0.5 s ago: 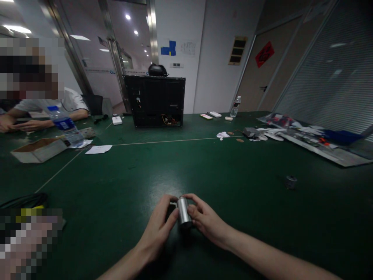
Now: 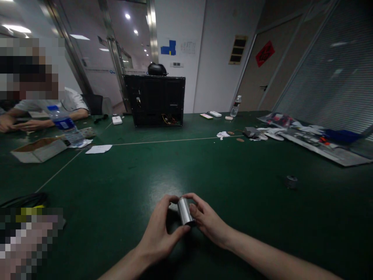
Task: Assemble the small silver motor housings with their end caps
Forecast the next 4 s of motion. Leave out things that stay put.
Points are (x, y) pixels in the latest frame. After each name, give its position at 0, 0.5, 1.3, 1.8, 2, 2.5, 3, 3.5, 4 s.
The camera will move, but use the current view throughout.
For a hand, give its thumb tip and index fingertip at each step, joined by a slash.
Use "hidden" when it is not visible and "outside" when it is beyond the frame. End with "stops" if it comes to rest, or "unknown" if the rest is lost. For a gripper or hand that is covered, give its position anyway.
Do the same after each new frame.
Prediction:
right hand: (190, 208)/(183, 201) (190, 219)/(182, 199) stops

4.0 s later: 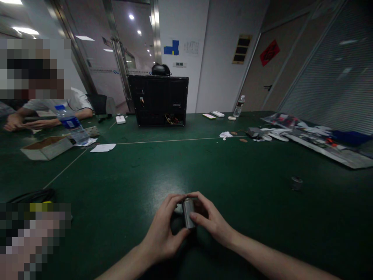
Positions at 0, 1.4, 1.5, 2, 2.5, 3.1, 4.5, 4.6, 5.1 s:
left hand: (186, 227)/(190, 200) (184, 209)/(186, 200) (186, 212)/(187, 200) (186, 222)/(184, 197) (186, 220)/(185, 208) (191, 226)/(191, 212) (190, 227)/(192, 214) (190, 224)/(190, 212) (189, 223)/(189, 214)
right hand: (191, 215)/(187, 201) (194, 199)/(184, 204) (193, 200)/(184, 204) (190, 216)/(186, 201) (196, 221)/(188, 203) (190, 212)/(191, 212) (191, 215)/(189, 215) (190, 213)/(188, 214) (189, 212)/(187, 212)

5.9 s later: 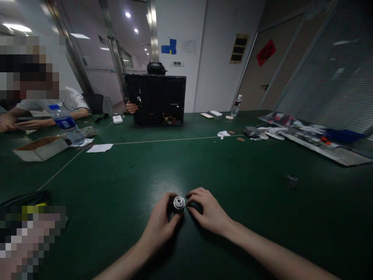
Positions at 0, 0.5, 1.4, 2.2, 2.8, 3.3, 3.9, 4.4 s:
large silver cylindrical motor housing: (179, 205) (177, 205) (320, 198) stops
left hand: (180, 212)/(181, 201) (178, 207)/(175, 192) (174, 202)/(176, 194) (176, 217)/(183, 209) (179, 210)/(181, 203) (180, 212)/(183, 212) stops
right hand: (191, 208)/(186, 208) (182, 215)/(173, 196) (314, 198)/(321, 190) (188, 213)/(183, 212) (184, 199)/(183, 205) (182, 208)/(179, 216) (182, 212)/(181, 210) (182, 214)/(180, 214)

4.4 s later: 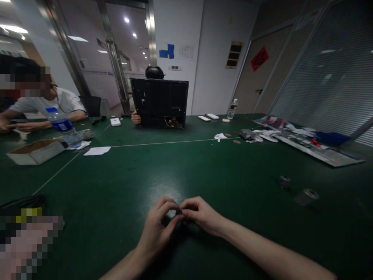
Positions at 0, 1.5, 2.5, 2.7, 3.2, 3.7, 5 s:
left hand: (179, 214)/(180, 215) (178, 215)/(181, 214) (177, 213)/(178, 206) (177, 214)/(178, 206) (177, 214)/(179, 207) stops
right hand: (181, 215)/(178, 215) (181, 216)/(179, 214) (317, 198)/(318, 197) (317, 196)/(318, 194) (313, 194)/(314, 191) (314, 191)/(315, 193) (252, 178)/(245, 170)

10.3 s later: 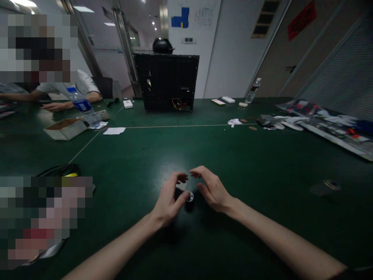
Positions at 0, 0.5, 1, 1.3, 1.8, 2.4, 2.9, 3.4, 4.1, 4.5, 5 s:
left hand: (189, 191)/(189, 179) (189, 205)/(190, 189) (188, 204)/(190, 190) (189, 199)/(189, 192) (188, 191)/(190, 192) (188, 190)/(189, 195) (187, 190)/(192, 191) (189, 191)/(191, 191) (188, 190)/(190, 190) (188, 190)/(190, 185) (186, 190)/(189, 181)
right hand: (197, 186)/(190, 176) (193, 205)/(186, 188) (194, 205)/(186, 188) (195, 206)/(186, 188) (193, 206)/(185, 184) (193, 208)/(185, 186) (193, 206)/(185, 185) (194, 203)/(184, 183) (192, 205)/(184, 183) stops

